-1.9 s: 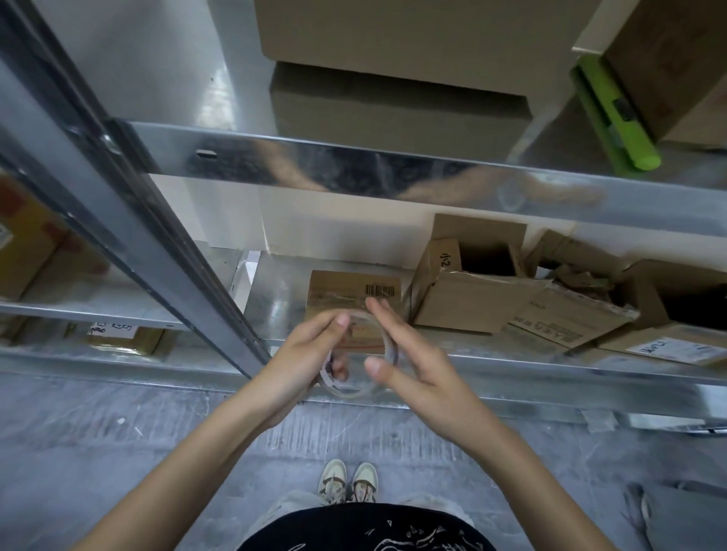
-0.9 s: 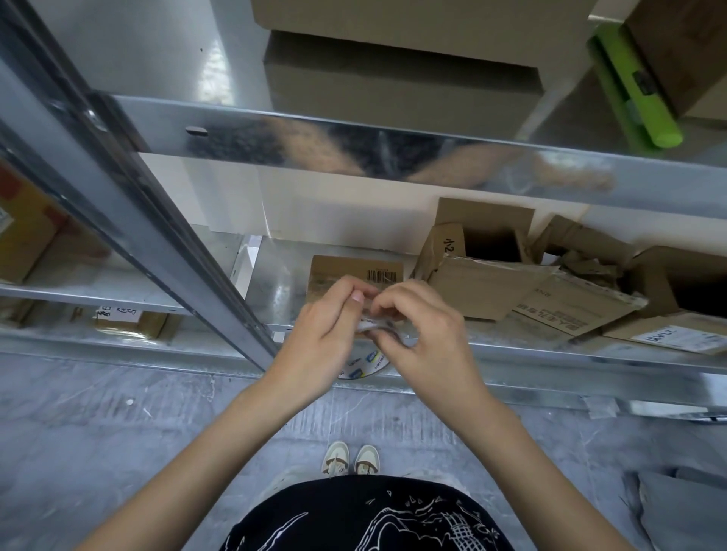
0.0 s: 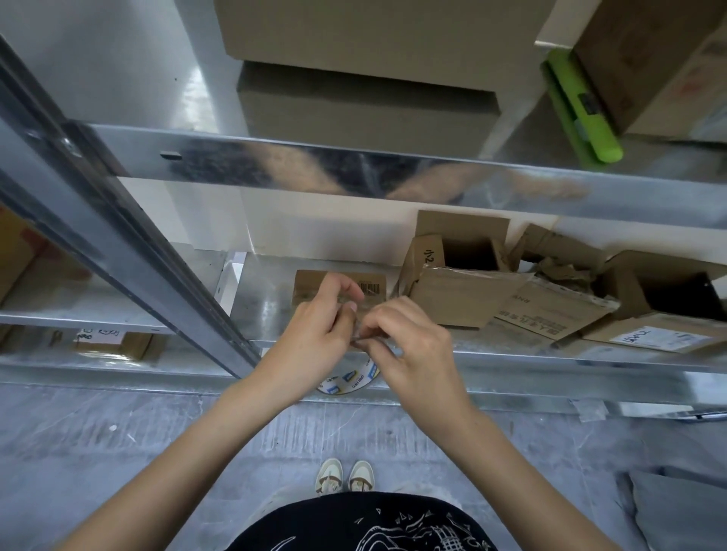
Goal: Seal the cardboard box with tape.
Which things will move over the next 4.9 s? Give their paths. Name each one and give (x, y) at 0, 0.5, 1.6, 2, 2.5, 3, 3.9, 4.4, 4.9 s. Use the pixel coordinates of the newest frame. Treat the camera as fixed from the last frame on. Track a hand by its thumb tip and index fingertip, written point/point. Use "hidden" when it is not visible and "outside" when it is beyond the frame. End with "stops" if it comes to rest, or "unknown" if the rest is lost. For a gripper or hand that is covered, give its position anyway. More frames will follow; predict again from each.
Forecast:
roll of clear tape: (350, 362) (355, 346) (359, 369) (351, 379) (337, 385) (330, 394) (327, 388) (332, 378) (332, 364)
left hand: (351, 302)/(363, 297) (353, 308)/(362, 314) (369, 309)/(373, 337) (350, 327)/(354, 346) (345, 326)/(346, 352) (340, 337)/(343, 358) (344, 335)/(340, 368) (355, 330)/(355, 361) (351, 324)/(363, 347)
right hand: (362, 331)/(365, 336) (383, 334)/(375, 329) (388, 342)/(374, 328) (373, 350)/(357, 336) (359, 355)/(346, 342) (347, 365)/(339, 352) (350, 365)/(338, 347) (361, 360)/(351, 337) (362, 347)/(346, 322)

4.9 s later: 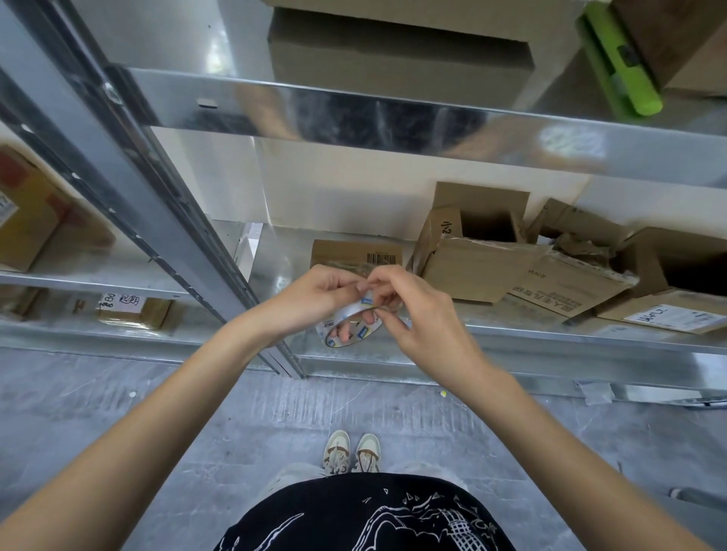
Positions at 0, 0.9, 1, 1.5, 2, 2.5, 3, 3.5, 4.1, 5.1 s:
roll of clear tape: (352, 325) (349, 330) (351, 328) (353, 333) (358, 330) (355, 331) (344, 338) (335, 332) (362, 306) (349, 295)
left hand: (371, 287)/(382, 309) (378, 289)/(377, 318) (374, 286)/(378, 315) (373, 287)/(368, 309) (374, 279)/(370, 303) (372, 284)/(367, 304) (366, 293)/(367, 316) (355, 272)/(345, 297) (377, 320)/(367, 329) (372, 290)/(346, 296)
right hand: (380, 310)/(366, 284) (374, 318)/(377, 295) (374, 312)/(377, 289) (374, 303)/(358, 282) (377, 297)/(358, 267) (373, 302)/(362, 285) (376, 309)/(377, 293) (362, 313)/(355, 284) (384, 278)/(380, 284) (419, 281)/(446, 254)

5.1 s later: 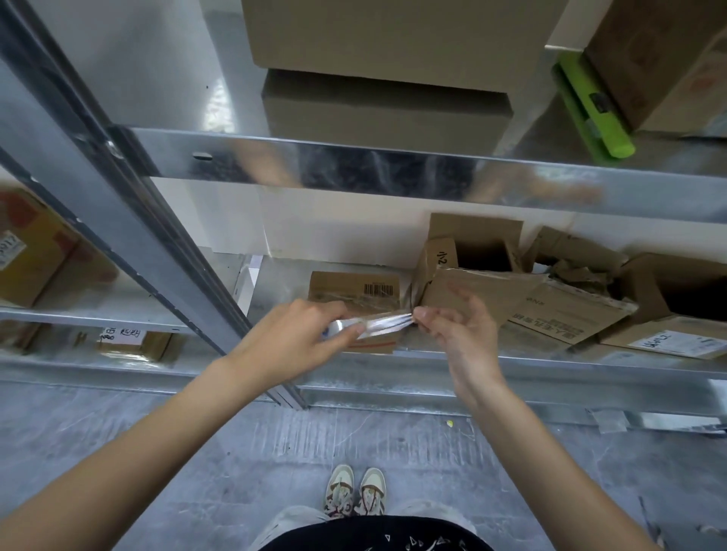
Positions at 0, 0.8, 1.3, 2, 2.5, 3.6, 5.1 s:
roll of clear tape: (344, 329) (321, 288) hidden hidden hidden (318, 286) (293, 314)
small cardboard box with barcode: (356, 308) (356, 308) (356, 308) (356, 308) (353, 302) (335, 300) (358, 295)
left hand: (367, 325)/(341, 331) (337, 279)/(333, 277) (351, 282)/(332, 293) (353, 277)/(332, 289) (365, 275)/(348, 277) (293, 281)/(299, 288) (268, 318)/(273, 305)
right hand: (415, 313)/(442, 285) (414, 297)/(421, 293) (416, 300)/(411, 301) (397, 311)/(397, 310) (397, 318)/(391, 316) (347, 339)/(381, 299) (332, 355)/(344, 292)

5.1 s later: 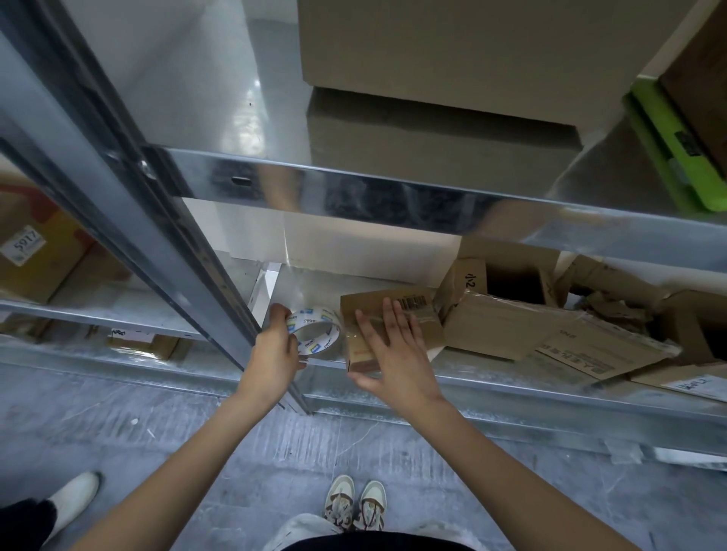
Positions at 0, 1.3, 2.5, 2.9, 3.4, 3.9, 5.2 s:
roll of clear tape: (311, 332) (328, 285) (378, 285) (323, 313) (328, 328) (315, 326) (339, 312)
small cardboard box with barcode: (390, 328) (349, 325) (384, 316) (385, 305) (381, 304) (369, 320) (378, 323)
left hand: (285, 335)/(292, 322) (330, 297)/(333, 293) (348, 287)/(351, 276) (295, 321)/(305, 302) (345, 311)/(340, 306) (315, 311)/(318, 314) (363, 314)/(348, 300)
right hand: (348, 376)/(364, 311) (333, 350)/(351, 273) (352, 340)/(401, 289) (354, 337)/(406, 266) (359, 339)/(360, 297) (355, 344)/(369, 293) (406, 321)/(425, 295)

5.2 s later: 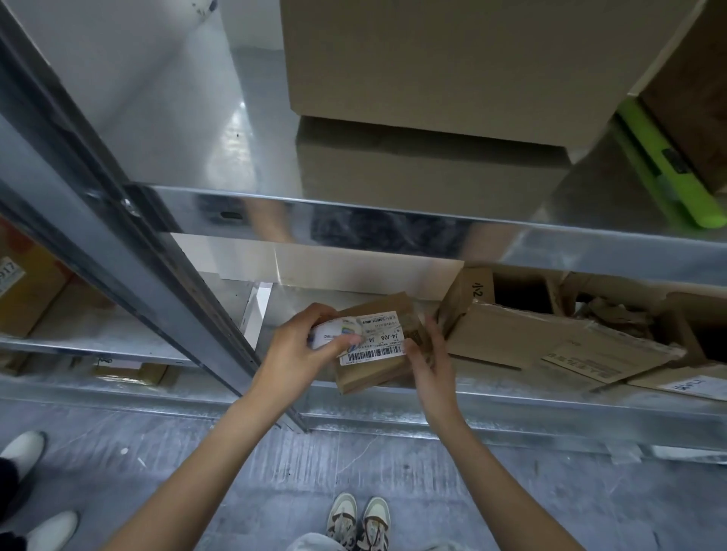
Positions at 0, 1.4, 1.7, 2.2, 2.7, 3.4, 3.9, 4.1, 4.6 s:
roll of clear tape: (335, 334) (325, 395) (334, 386) (336, 406) (337, 407) (337, 419) (356, 432) (362, 435) (359, 378)
small cardboard box with barcode: (376, 343) (370, 330) (370, 329) (370, 331) (369, 332) (373, 336) (373, 336) (384, 337) (386, 318)
left hand: (360, 336)/(344, 321) (328, 420)/(319, 395) (350, 369)/(341, 349) (346, 379)/(321, 341) (335, 402)/(332, 441) (359, 402)/(326, 340) (371, 422)/(343, 360) (370, 406)/(361, 352) (364, 344)/(373, 353)
right hand: (403, 338)/(421, 310) (359, 382)/(357, 335) (358, 385)/(353, 333) (364, 410)/(358, 335) (354, 373)/(358, 328) (365, 386)/(371, 329) (382, 379)/(393, 321) (392, 358)/(405, 315) (407, 290)/(401, 289)

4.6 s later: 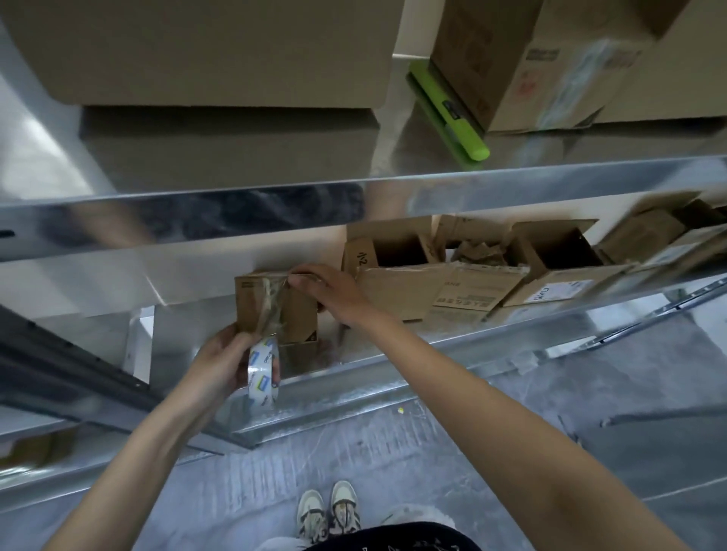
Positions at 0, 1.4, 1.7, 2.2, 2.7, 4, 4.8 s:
roll of clear tape: (262, 374) (281, 369) (280, 356) (275, 348) (280, 363) (278, 396) (280, 398)
small cardboard box with barcode: (277, 308) (280, 298) (287, 293) (280, 301) (265, 314) (281, 316) (281, 316)
green utility knife: (450, 111) (450, 111) (450, 111) (450, 111) (450, 111) (450, 111) (483, 133)
left hand: (260, 340)/(271, 345) (281, 329)/(297, 352) (282, 315)/(299, 339) (280, 344)/(291, 361) (283, 358)/(292, 370) (293, 361)/(254, 311) (295, 365)/(250, 305)
right hand: (291, 274)/(288, 275) (294, 245)/(293, 263) (300, 241)/(297, 260) (294, 246)/(303, 253) (263, 336)/(263, 267) (427, 112)/(412, 116) (503, 138)/(522, 171)

